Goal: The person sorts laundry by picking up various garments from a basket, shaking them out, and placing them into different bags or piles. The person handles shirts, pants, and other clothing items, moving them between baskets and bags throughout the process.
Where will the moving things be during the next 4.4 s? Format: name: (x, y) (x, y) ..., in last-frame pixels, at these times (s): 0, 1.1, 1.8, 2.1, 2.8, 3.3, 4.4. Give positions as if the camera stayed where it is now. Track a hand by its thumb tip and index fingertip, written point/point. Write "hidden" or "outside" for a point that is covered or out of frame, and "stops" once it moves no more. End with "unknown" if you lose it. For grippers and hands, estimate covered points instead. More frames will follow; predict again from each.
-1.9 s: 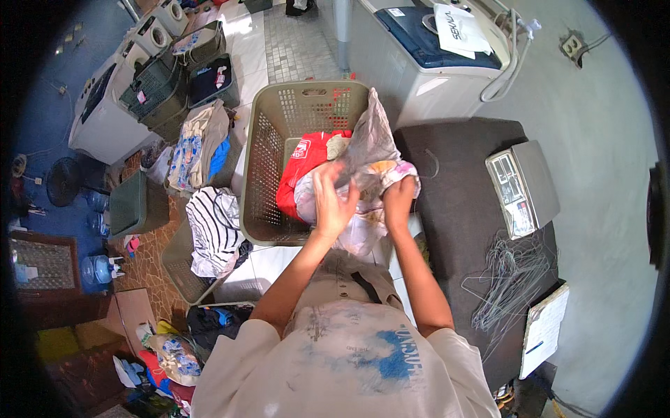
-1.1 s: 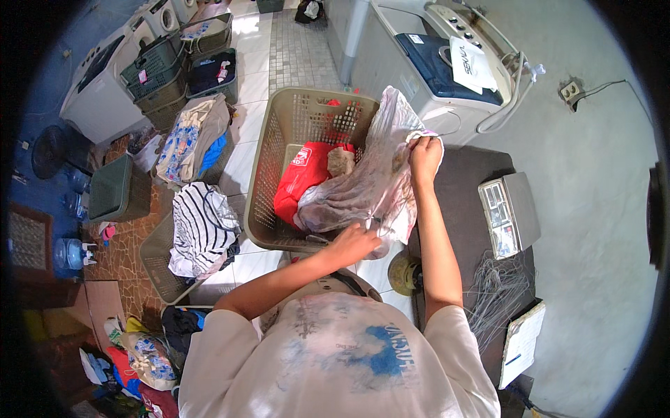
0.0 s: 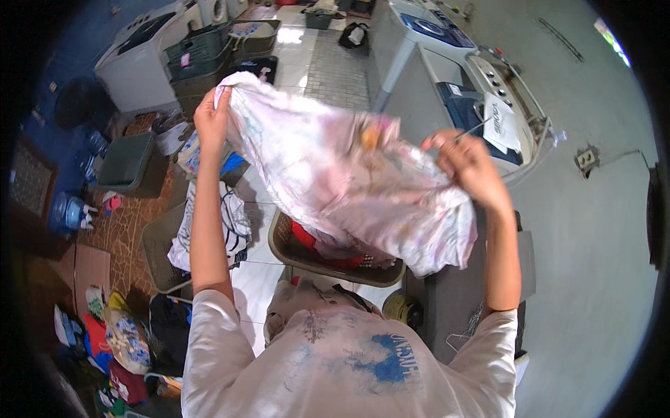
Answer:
pale pink floral garment on a wire hanger: (345, 183) (133, 165) (185, 224) (178, 232) (208, 225) stops
cream garment: (360, 198) (360, 198) (360, 198) (360, 198) (360, 198) (362, 206) (334, 194)
left hand: (224, 91)/(227, 88) (121, 195)/(127, 183) (247, 324)/(251, 323) (256, 330)/(260, 329) (243, 299)/(247, 299) (227, 263)/(229, 262) (352, 196)/(357, 177)

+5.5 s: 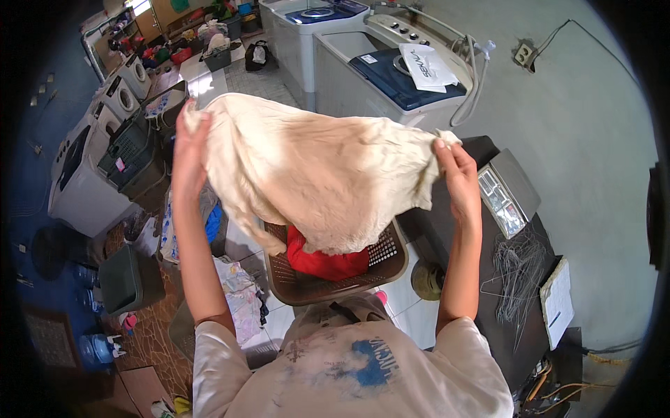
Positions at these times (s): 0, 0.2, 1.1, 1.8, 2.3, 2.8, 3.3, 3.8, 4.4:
cream garment: (319, 172) (342, 189) (377, 167) (432, 201) (534, 240) (553, 263) (536, 281) (521, 265) (509, 252)
left hand: (220, 115)/(204, 102) (324, 204)/(298, 160) (322, 175)/(323, 172) (424, 143)/(427, 142) (524, 241)/(531, 203) (498, 260)/(501, 257) (499, 268)/(499, 254) (497, 246)/(495, 227) (484, 220)/(482, 208)
right hand: (438, 142)/(430, 150) (382, 131)/(370, 144) (451, 130)/(431, 131) (429, 181)/(445, 162) (534, 218)/(532, 211) (583, 241)/(581, 241) (534, 261)/(529, 257) (521, 284)/(528, 276) (509, 308)/(511, 302)

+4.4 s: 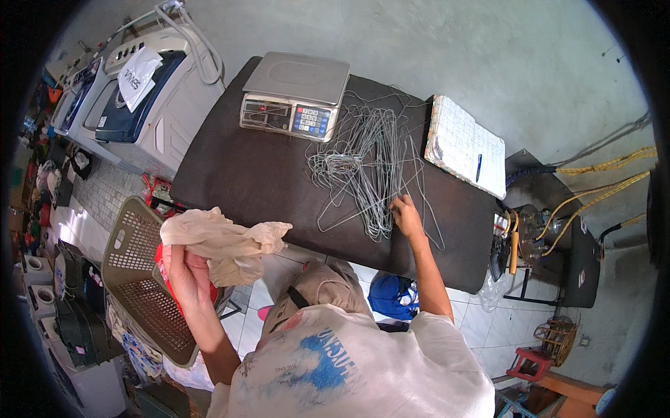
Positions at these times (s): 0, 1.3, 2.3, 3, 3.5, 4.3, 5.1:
cream garment: (225, 242) (162, 262) (110, 184) (178, 248) (115, 287) (155, 239) (158, 251)
wire hanger: (417, 199) (177, 261) (132, 211) (120, 196) (77, 209) (130, 185) (135, 204)
left hand: (175, 236)/(175, 217) (126, 228)/(117, 235) (156, 240)/(128, 232) (132, 241)/(122, 244) (50, 278)/(55, 277) (204, 303)/(195, 304) (194, 282)/(188, 287)
right hand: (397, 211)/(393, 203) (195, 253)/(201, 264) (121, 170)/(117, 174) (110, 209)/(117, 217) (67, 202)/(88, 204) (109, 182)/(128, 178) (125, 211)/(137, 207)

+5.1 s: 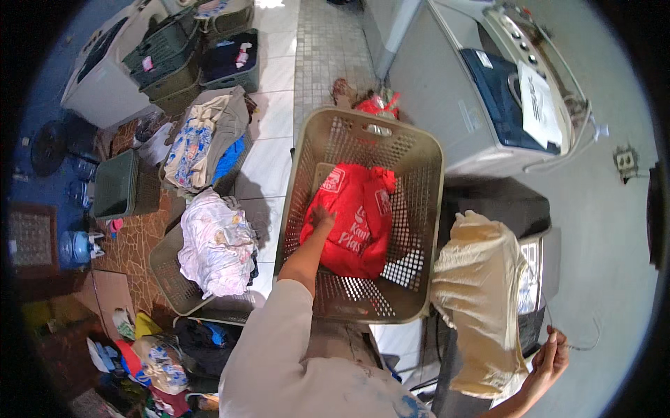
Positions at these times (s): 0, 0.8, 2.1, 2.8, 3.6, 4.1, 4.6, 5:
cream garment: (479, 298) (474, 317) (500, 350) (487, 360) (486, 403) (483, 413) (503, 414) (556, 382)
red tote bag: (351, 219) (366, 252) outside outside outside outside outside outside
wire hanger: (544, 308) (524, 310) (440, 349) (433, 353) (509, 339) (546, 344) (597, 345) hidden
left hand: (332, 217)/(319, 208) (334, 182)/(339, 179) (454, 238)/(439, 242) (483, 236)/(477, 222) (601, 362)/(582, 344) (530, 392)/(522, 372) (518, 374)/(532, 335) (471, 376)/(452, 347)
right hand: (556, 335)/(550, 332) (535, 329)/(528, 327) (411, 375)/(425, 354) (396, 392)/(410, 368) (504, 350)/(512, 320) (497, 343)/(493, 342) (547, 337)/(544, 343) unknown

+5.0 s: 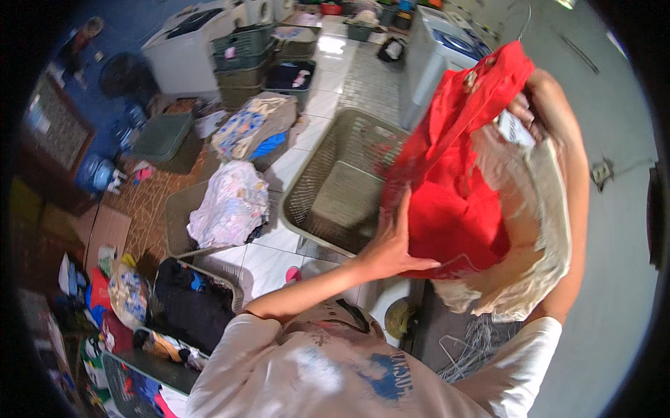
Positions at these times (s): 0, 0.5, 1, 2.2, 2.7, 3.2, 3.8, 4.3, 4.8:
cream garment: (523, 230) (351, 125) (182, 209) (248, 216) (234, 174) stops
red tote bag: (450, 188) (269, 102) (135, 183) (219, 208) (206, 194) stops
wire hanger: (513, 73) (228, 93) (139, 141) hidden hidden hidden hidden hidden hidden
olive perforated laundry basket: (199, 217) (199, 217) hidden (187, 223) (184, 225) (185, 223) (176, 193) stops
left hand: (437, 266)/(408, 187) (253, 146)/(245, 135) (125, 215)/(123, 213) (231, 243)/(221, 257) (218, 254)/(225, 269) (214, 258)/(215, 263) (177, 228)/(173, 231) (227, 181)/(229, 179) (254, 175)/(257, 178)
right hand: (512, 71)/(501, 75) (134, 30)/(123, 38) (127, 127)/(121, 123) (268, 245)/(260, 247) (269, 249)/(266, 251) (261, 244)/(263, 250) (228, 275)/(231, 275) (274, 213)/(274, 214) (276, 158)/(276, 161)

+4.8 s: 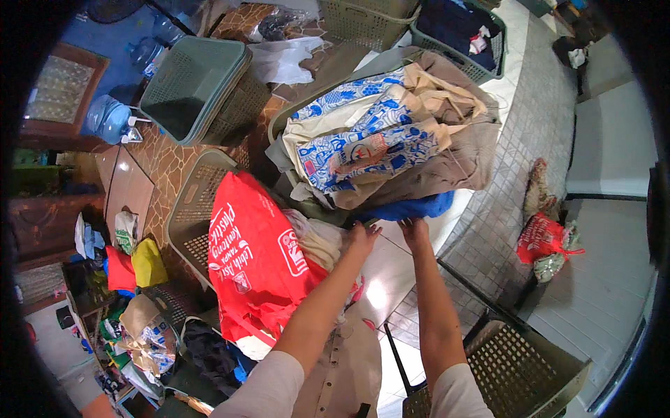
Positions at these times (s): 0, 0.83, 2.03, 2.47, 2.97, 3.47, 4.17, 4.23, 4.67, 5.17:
olive perforated laundry basket: (513, 371) (513, 371) (513, 371) (513, 371) (500, 404) hidden outside outside (139, 43) (169, 1)
laundry basket heaped with clothes and a blue-patterned bag: (382, 136) (367, 119) (348, 159) stops
left hand: (360, 219)/(363, 219) (308, 156)/(311, 163) (315, 256)/(301, 233) (381, 373)/(387, 354) outside/(467, 409) (540, 409)/(570, 360) (194, 351)/(183, 332) (222, 366)/(211, 354) (377, 332)/(345, 332) (361, 196)/(318, 180)

